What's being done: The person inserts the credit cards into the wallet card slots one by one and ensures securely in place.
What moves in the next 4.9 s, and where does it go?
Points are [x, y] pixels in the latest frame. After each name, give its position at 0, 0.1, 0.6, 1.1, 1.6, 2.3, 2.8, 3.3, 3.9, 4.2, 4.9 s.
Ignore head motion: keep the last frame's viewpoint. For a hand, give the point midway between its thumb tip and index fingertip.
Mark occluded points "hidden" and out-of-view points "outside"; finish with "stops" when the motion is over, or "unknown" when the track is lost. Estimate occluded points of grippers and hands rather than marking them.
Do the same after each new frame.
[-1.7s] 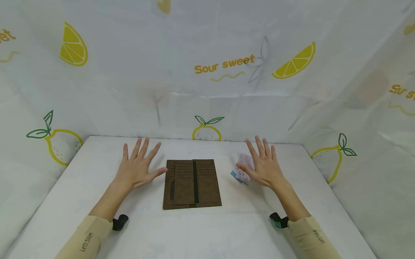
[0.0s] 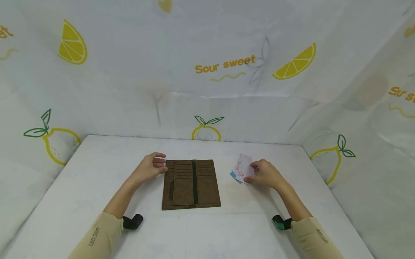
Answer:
pale pink floral card: [246, 170] [246, 171] [245, 171] [238, 166] [221, 160] [214, 159] [211, 162] [208, 166] [206, 168] [207, 169] [206, 174]
right hand: [253, 175] [253, 175] [257, 170] [249, 161] [233, 154] [224, 152] [222, 155] [218, 160] [217, 162] [216, 164] [215, 174]

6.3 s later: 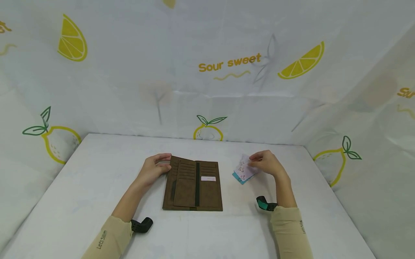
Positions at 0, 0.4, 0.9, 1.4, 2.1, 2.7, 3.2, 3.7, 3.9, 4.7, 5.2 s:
pale pink floral card: [244, 171] [244, 171] [244, 171] [244, 169] [225, 158] [203, 159] [190, 163] [187, 168] [187, 168] [187, 170] [187, 171]
right hand: [254, 163] [254, 167] [255, 168] [254, 162] [230, 148] [206, 151] [194, 155] [191, 158] [190, 159] [190, 164] [190, 167]

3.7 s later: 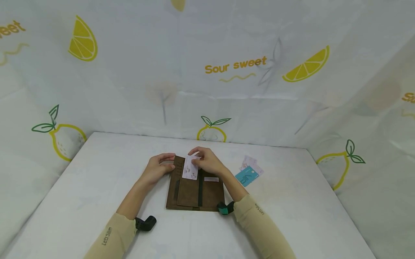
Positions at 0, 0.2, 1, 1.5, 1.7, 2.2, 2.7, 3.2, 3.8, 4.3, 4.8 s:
pale pink floral card: [191, 168] [191, 168] [191, 170] [191, 171] [191, 171] [190, 174] stops
right hand: [195, 159] [194, 159] [194, 164] [194, 167] [196, 167] [196, 170] [196, 175] [197, 172] [218, 163] [245, 161] [253, 170]

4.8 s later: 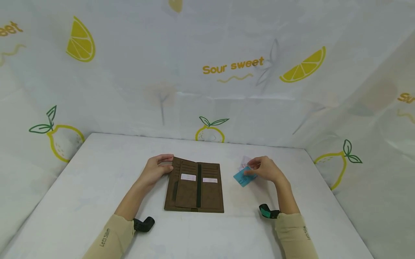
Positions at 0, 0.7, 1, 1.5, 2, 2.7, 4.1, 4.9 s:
blue card: [245, 176] [244, 176] [243, 173] [235, 163] [223, 161] [212, 164] [210, 168] [210, 172]
right hand: [252, 170] [252, 171] [250, 166] [240, 156] [227, 154] [215, 157] [215, 162] [215, 170]

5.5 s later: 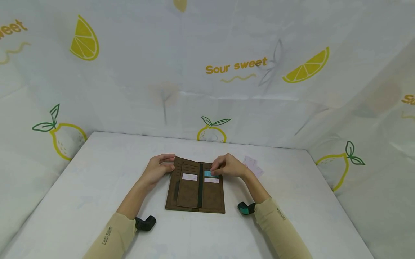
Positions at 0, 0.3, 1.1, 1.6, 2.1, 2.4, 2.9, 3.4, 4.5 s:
pale pink floral card: [250, 163] [250, 163] [250, 163] [250, 163] [249, 166] [249, 166] [247, 164] [237, 157] [200, 157]
right hand: [216, 174] [217, 171] [244, 160] [257, 161] [258, 163] [258, 163] [258, 158] [246, 150] [210, 150]

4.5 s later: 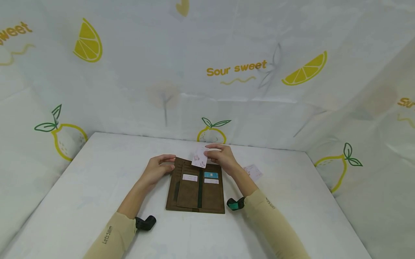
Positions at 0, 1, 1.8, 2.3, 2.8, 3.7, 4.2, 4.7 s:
pale pink floral card: [200, 157] [193, 164] [191, 167] [190, 169] stops
right hand: [210, 150] [204, 158] [201, 163] [198, 169] [198, 172] [198, 171] [219, 163] [248, 159]

